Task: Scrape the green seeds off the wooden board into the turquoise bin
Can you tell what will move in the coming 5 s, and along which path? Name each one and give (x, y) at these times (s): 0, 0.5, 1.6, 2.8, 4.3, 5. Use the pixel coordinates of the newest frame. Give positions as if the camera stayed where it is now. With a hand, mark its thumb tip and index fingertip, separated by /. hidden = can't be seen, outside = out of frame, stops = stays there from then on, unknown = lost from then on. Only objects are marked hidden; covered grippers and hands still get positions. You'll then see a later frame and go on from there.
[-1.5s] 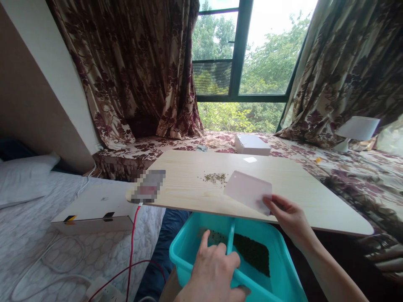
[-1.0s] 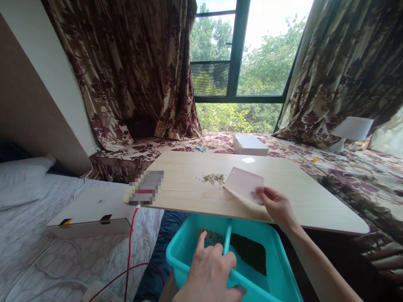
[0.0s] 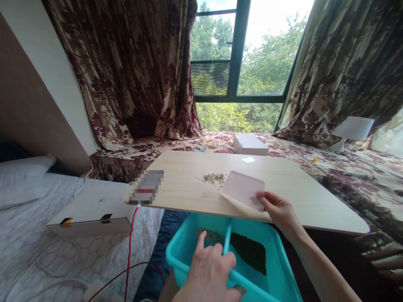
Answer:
translucent white plastic scraper: (243, 190) (242, 196) (233, 194) (239, 183) (243, 184) (242, 181)
turquoise two-compartment bin: (228, 260) (228, 261) (217, 255) (202, 251) stops
left hand: (243, 289)/(232, 272) (242, 290)/(232, 273) (227, 277)/(220, 268) (208, 264)/(206, 262) stops
right hand: (257, 194)/(254, 193) (255, 200)/(251, 199) (249, 198)/(246, 200) (251, 185)/(249, 187) (255, 186)/(253, 188) (252, 181)/(250, 184)

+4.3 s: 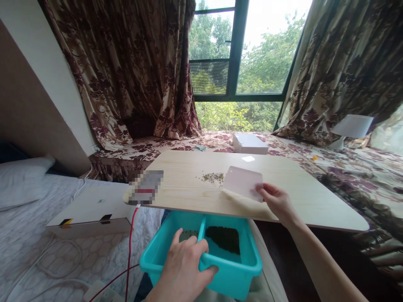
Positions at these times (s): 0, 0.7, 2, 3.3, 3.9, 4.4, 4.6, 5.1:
translucent white plastic scraper: (243, 183) (242, 180) (238, 182) (238, 178) (234, 180) (234, 183) (237, 180) (230, 183)
right hand: (255, 184)/(253, 186) (252, 180)/(250, 182) (250, 183)/(248, 185) (250, 181)/(247, 181) (245, 181)/(243, 183) (246, 182)/(244, 184) (248, 181)/(246, 183) (243, 183)/(240, 185)

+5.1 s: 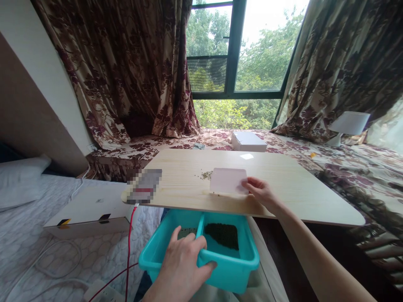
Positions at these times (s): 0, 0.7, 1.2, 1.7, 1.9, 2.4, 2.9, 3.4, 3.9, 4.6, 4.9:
translucent white plastic scraper: (229, 181) (245, 174) (236, 174) (237, 177) (237, 177) (235, 178) (237, 180) (233, 180) (235, 180) (238, 182) (234, 183)
right hand: (242, 181)/(239, 183) (257, 177)/(255, 178) (246, 174)/(245, 176) (248, 177)/(246, 179) (248, 178)/(247, 179) (246, 178)/(244, 179) (249, 180)/(247, 182) (245, 180)/(243, 182) (245, 179)/(244, 182) (249, 182)/(248, 184) (249, 184)/(246, 185)

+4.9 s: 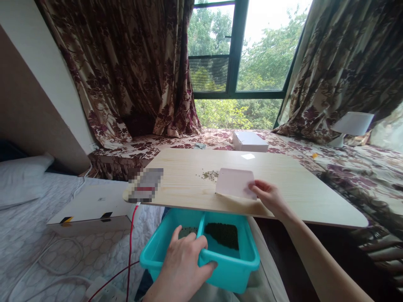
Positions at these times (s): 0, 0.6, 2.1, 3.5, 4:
translucent white plastic scraper: (236, 183) (241, 180) (248, 177) (231, 182) (226, 187)
turquoise two-compartment bin: (200, 247) (200, 246) (210, 248) (225, 248) (224, 248)
left hand: (208, 257)/(206, 255) (208, 256)/(205, 255) (221, 262)/(215, 257) (240, 269)/(228, 257) (240, 268)/(227, 256)
right hand: (250, 184)/(247, 185) (253, 182)/(249, 182) (259, 181)/(256, 180) (242, 184)/(240, 185) (238, 192)/(236, 193)

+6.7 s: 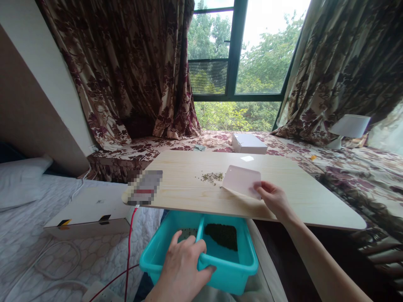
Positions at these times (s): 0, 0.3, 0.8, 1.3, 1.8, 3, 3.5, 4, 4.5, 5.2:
translucent white plastic scraper: (242, 181) (241, 180) (239, 182) (241, 183) (240, 184) (235, 181) (230, 193) (235, 177) (233, 178) (231, 178)
right hand: (253, 183)/(251, 184) (253, 183)/(251, 184) (250, 184)/(249, 184) (253, 186)/(251, 186) (252, 186)/(250, 186) (248, 183)/(245, 183) (244, 193)/(242, 195) (245, 177)/(243, 180) (243, 179)/(241, 180) (241, 179)/(240, 180)

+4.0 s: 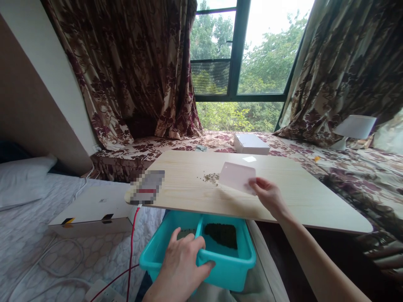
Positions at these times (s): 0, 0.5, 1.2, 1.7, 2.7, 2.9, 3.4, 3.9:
translucent white plastic scraper: (237, 178) (235, 178) (234, 179) (239, 185) (226, 195) (232, 182) (227, 181) (242, 184)
turquoise two-compartment bin: (198, 246) (198, 246) (198, 246) (197, 246) (189, 248) (189, 248) (187, 247) (202, 249)
left hand: (206, 257)/(203, 255) (206, 259)/(203, 257) (206, 258)/(203, 257) (206, 257)/(202, 256) (199, 252)/(194, 254) (199, 251)/(194, 253) (199, 250)/(192, 253) (212, 259)/(207, 257)
right hand: (248, 178)/(245, 181) (245, 180)/(244, 181) (244, 180)/(242, 181) (251, 186)/(249, 187) (240, 193)/(237, 194) (244, 184)/(242, 185) (238, 183)/(237, 184) (255, 189)/(253, 188)

